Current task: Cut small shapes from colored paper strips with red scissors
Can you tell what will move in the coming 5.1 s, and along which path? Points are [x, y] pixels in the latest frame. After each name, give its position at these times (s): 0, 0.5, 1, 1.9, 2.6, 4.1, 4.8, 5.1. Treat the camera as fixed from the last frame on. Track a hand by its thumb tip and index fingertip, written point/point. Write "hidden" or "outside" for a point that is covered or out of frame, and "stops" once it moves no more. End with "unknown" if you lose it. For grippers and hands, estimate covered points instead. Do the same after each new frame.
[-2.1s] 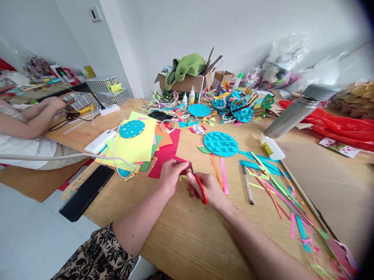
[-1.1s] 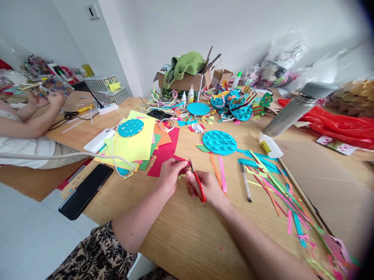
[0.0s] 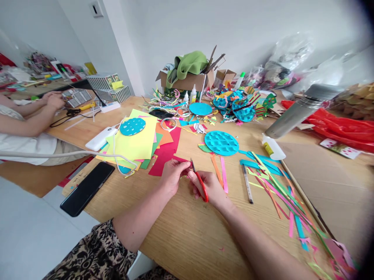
red scissors: [200, 180] [200, 180] [200, 179] [204, 173] [210, 166] stops
red paper strip: [181, 159] [181, 160] [182, 156] [186, 149] [191, 143] [192, 146] stops
left hand: [192, 162]/[190, 166] [192, 163]/[190, 166] [192, 163]/[189, 166] [195, 154]/[193, 158] [201, 147]/[199, 151] [206, 153]/[202, 156] stops
right hand: [186, 174]/[194, 187] [186, 175]/[195, 189] [186, 174]/[196, 188] [191, 168]/[197, 181] [198, 161]/[205, 173] stops

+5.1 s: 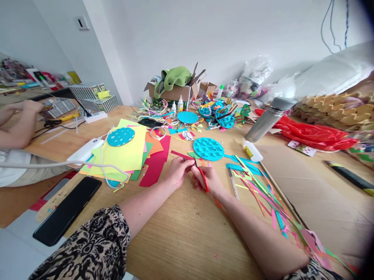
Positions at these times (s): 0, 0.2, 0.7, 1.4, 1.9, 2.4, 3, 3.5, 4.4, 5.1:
red paper strip: [182, 155] [182, 154] [184, 153] [186, 153] [188, 152] [187, 150] [189, 150] [189, 153] [190, 152] [194, 152]

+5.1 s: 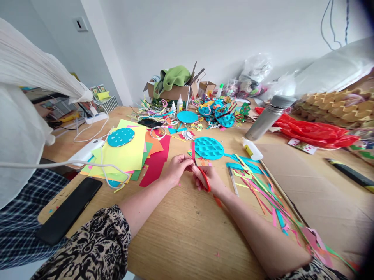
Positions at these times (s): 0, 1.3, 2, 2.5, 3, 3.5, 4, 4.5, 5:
red paper strip: [193, 151] [198, 152] [199, 154] [203, 156] [205, 156] [207, 159] stops

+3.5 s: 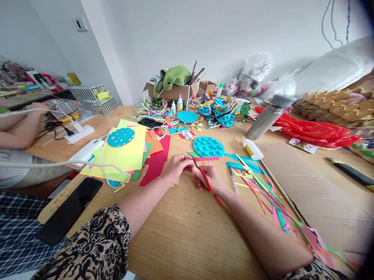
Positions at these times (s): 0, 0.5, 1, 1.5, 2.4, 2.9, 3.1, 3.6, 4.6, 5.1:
red paper strip: [207, 159] [207, 159] [208, 158] [209, 160] [210, 164] [210, 165] [208, 166] [200, 164] [195, 165] [195, 165]

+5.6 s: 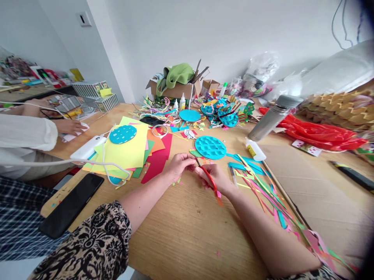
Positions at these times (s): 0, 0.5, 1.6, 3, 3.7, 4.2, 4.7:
red scissors: [207, 173] [207, 173] [207, 173] [207, 173] [213, 166] [218, 164] [218, 163]
left hand: [196, 161]/[195, 161] [197, 160]/[195, 162] [197, 160]/[195, 162] [195, 159]/[195, 160] [197, 162]/[196, 162] [177, 174]/[177, 176] [178, 180]/[178, 177]
right hand: [192, 170]/[203, 180] [192, 170]/[201, 179] [192, 170]/[203, 180] [193, 171]/[204, 180] [201, 163]/[203, 166] [205, 161]/[206, 163] [204, 162]/[206, 164]

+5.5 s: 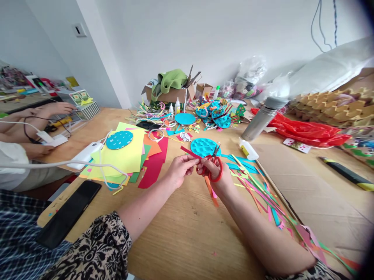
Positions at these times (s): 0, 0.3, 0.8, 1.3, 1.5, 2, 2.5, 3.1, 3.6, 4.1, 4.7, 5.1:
red scissors: [214, 163] [215, 163] [203, 167] [204, 168] stops
red paper strip: [191, 153] [194, 144] [188, 141] [191, 143] [191, 144] [193, 145] [192, 145] [192, 146] [191, 146] [192, 146] stops
left hand: [201, 161]/[199, 163] [201, 154]/[197, 154] [194, 149]/[193, 150] [196, 151]/[195, 153] [197, 152]/[195, 155] [199, 154]/[196, 156] stops
right hand: [202, 159]/[200, 166] [203, 155]/[201, 163] [191, 165]/[195, 177] [193, 163]/[195, 175] [194, 162]/[194, 174] stops

